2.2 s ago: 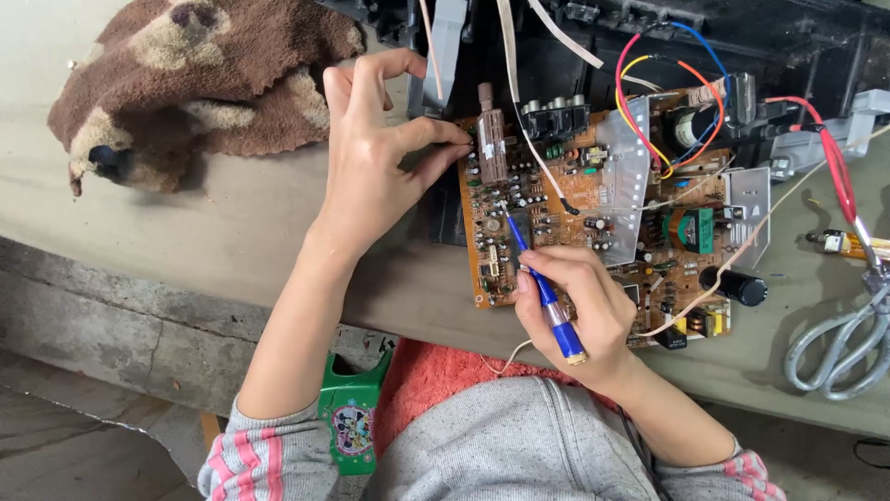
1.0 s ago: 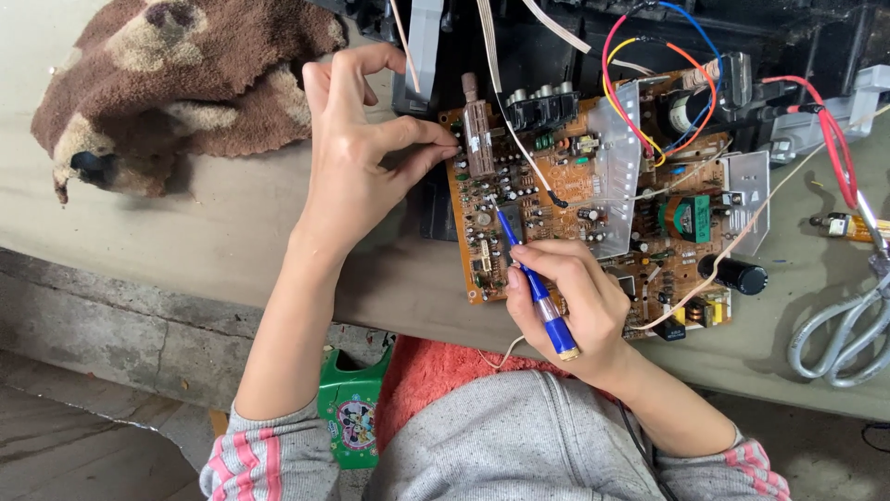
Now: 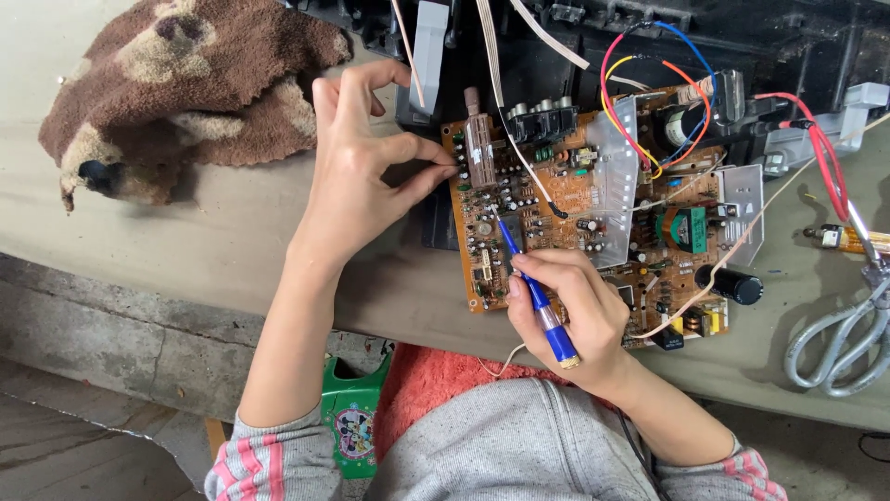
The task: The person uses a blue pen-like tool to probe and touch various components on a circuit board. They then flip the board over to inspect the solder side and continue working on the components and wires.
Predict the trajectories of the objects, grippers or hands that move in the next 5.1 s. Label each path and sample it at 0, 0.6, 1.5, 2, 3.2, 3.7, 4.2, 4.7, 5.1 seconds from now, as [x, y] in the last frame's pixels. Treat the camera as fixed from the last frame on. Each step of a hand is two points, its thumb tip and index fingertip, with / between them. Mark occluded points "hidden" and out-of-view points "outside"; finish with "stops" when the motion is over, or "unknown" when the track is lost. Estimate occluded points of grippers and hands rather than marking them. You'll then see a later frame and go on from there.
blue pen-like tester screwdriver: [537, 294] [536, 293] [536, 293] [537, 294] [531, 290] [531, 289] [521, 283] [532, 307] [677, 460]
left hand: [457, 159]/[448, 151] [457, 161]/[448, 154] [474, 168]/[465, 161] [468, 159]/[456, 164] [477, 183]/[460, 193] [468, 179]/[456, 197] [453, 173]/[437, 179] [460, 210]/[446, 212] [496, 287]/[500, 277]
right hand: [513, 279]/[523, 261] [511, 281]/[525, 263] [513, 282]/[524, 263] [515, 282]/[524, 263] [508, 277]/[519, 260] [506, 277]/[517, 259] [499, 269]/[503, 253] [506, 293]/[512, 277] [645, 471]/[664, 447]

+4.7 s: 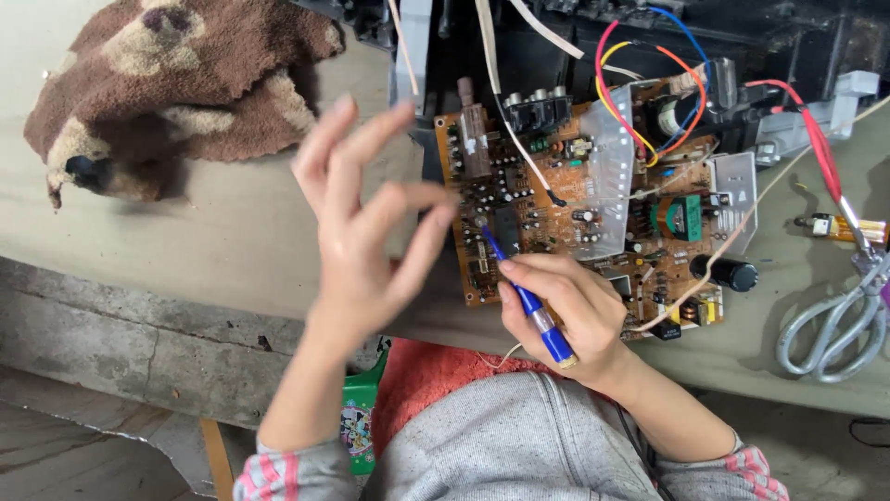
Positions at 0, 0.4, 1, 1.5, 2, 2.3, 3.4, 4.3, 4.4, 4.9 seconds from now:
blue pen-like tester screwdriver: [528, 298] [676, 446] [800, 253] [723, 235] stops
left hand: [454, 200]/[441, 202] [492, 277]/[496, 268] [474, 271]/[483, 266] [468, 242]/[470, 235] [445, 204]/[449, 205] [447, 207]/[447, 203] [452, 211]/[449, 210] stops
right hand: [502, 284]/[508, 267] [643, 457]/[662, 432] [805, 264]/[799, 234] [707, 272]/[710, 259] [486, 208]/[493, 185] [480, 208]/[485, 180] [488, 199]/[488, 191] [492, 209]/[492, 198] [490, 204]/[494, 201] [489, 206]/[491, 210]

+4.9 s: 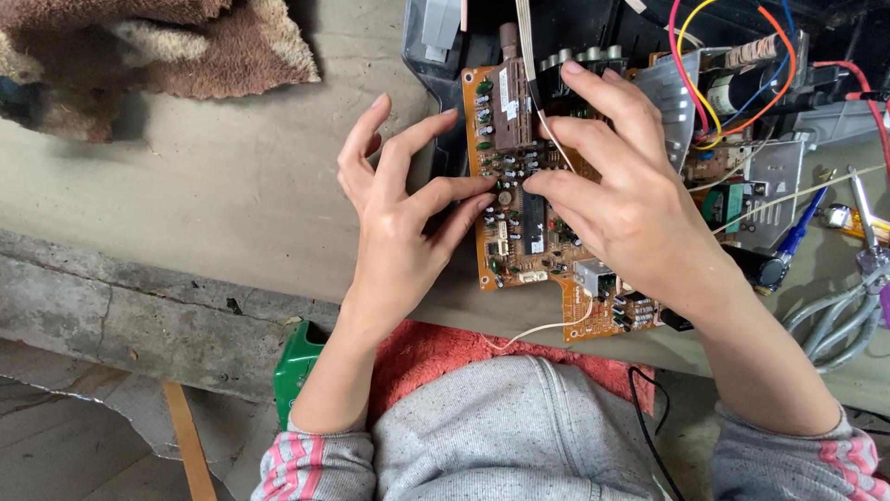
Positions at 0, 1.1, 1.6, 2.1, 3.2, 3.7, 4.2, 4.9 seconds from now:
right hand: [535, 181]/[537, 186] [536, 172]/[532, 171] [536, 169]/[534, 173] [531, 177]/[540, 165] [513, 144]/[531, 148] [528, 154]/[536, 151] [580, 141]/[579, 133] [620, 106]/[597, 89]

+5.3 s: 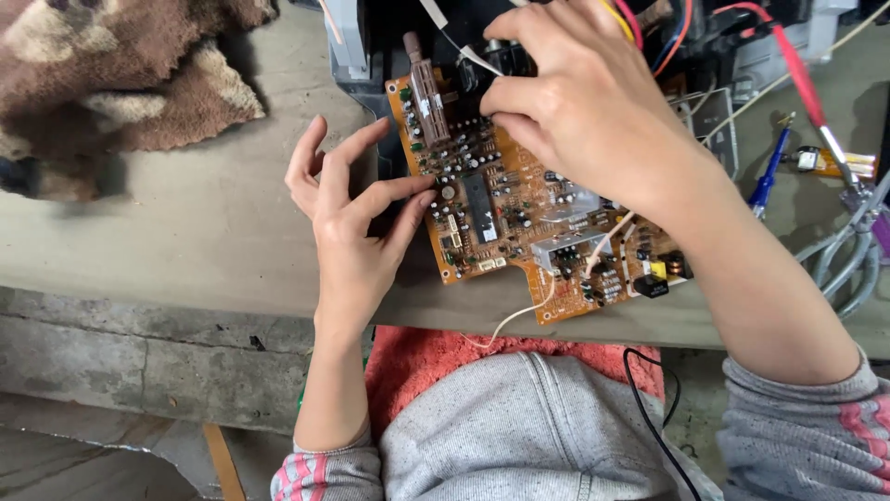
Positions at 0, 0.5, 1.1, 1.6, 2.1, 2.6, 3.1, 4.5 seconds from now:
left hand: [425, 184]/[429, 181] [430, 192]/[433, 185] [432, 187]/[426, 174] [436, 182]/[430, 173] [434, 206]/[465, 187] [554, 266]/[479, 156] [555, 256]/[481, 160] [546, 253]/[490, 161]
right hand: [497, 109]/[491, 105] [497, 128]/[491, 109] [508, 143]/[510, 138] [507, 152]/[507, 146] [515, 146]/[522, 141] [501, 151]/[504, 138] [515, 151]/[502, 142] [516, 149]/[517, 138]

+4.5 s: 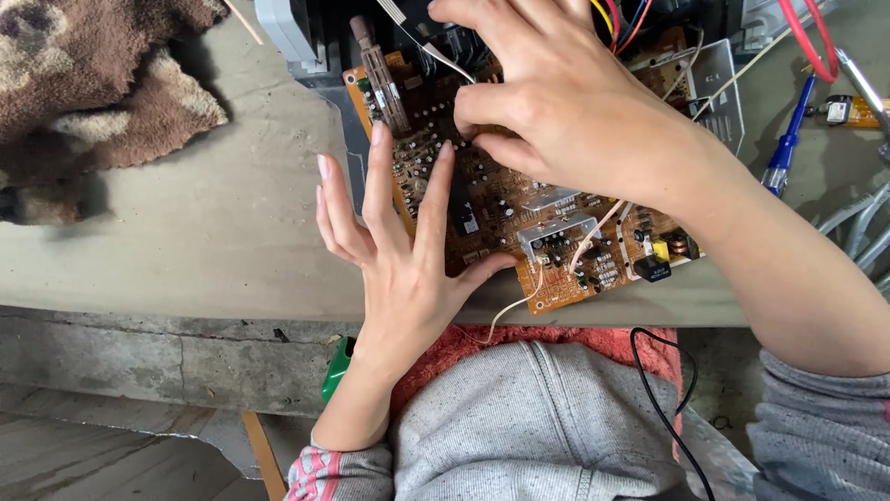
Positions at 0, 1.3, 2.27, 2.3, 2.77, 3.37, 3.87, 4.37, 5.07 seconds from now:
blue pen-like tester screwdriver: [787, 141] [787, 141] [787, 141] [787, 141] [790, 138] outside [473, 167] [440, 165] [453, 170]
left hand: [525, 243]/[448, 152] [490, 258]/[338, 172] [501, 263]/[380, 162] [502, 263]/[382, 161] [505, 271]/[383, 180] [497, 267]/[367, 171] [492, 268]/[358, 167] [490, 263]/[361, 165] [488, 254]/[365, 156]
right hand: [479, 135]/[476, 125] [430, 158]/[442, 138] [794, 172]/[789, 109] [824, 150]/[825, 97] [771, 188]/[808, 119] outside [442, 179]/[446, 156] [424, 182]/[418, 168] [406, 173]/[415, 174]

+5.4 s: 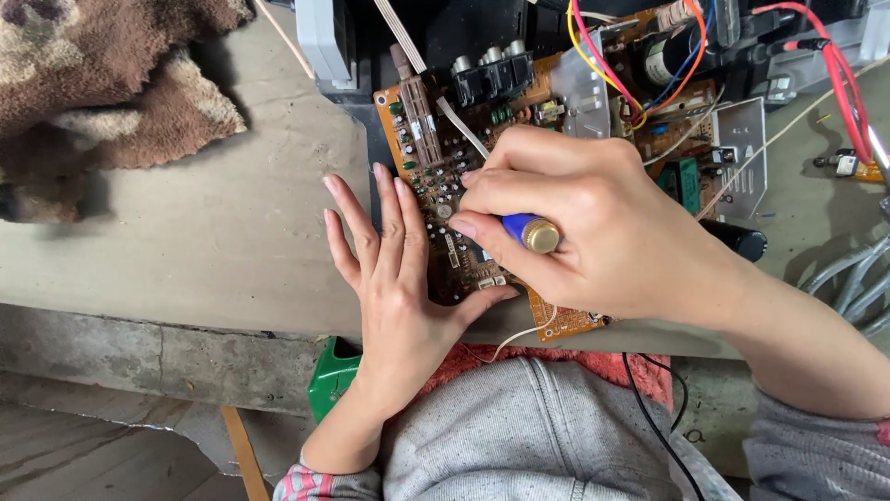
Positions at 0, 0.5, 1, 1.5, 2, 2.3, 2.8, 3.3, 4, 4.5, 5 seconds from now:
blue pen-like tester screwdriver: [516, 225] [546, 255] [554, 270] [549, 256] [556, 252] [568, 249] [568, 249] [572, 252] outside [837, 210] [837, 210]
left hand: [513, 285]/[400, 183] [512, 288]/[402, 188] [509, 293]/[391, 190] [509, 289]/[388, 185] [512, 286]/[393, 184] [515, 286]/[396, 185] [515, 283]/[399, 184] [518, 288]/[401, 185] [536, 299]/[493, 198] [542, 312]/[495, 193] [465, 261]/[479, 197]
right hand: [459, 218]/[463, 215] [484, 240]/[490, 236] [530, 271]/[509, 264] [531, 263]/[511, 260] [537, 264]/[518, 264] [551, 260]/[534, 257] [551, 259]/[535, 257] [556, 265]/[536, 265] outside/[887, 252] outside/[857, 270] [540, 239]/[524, 184]

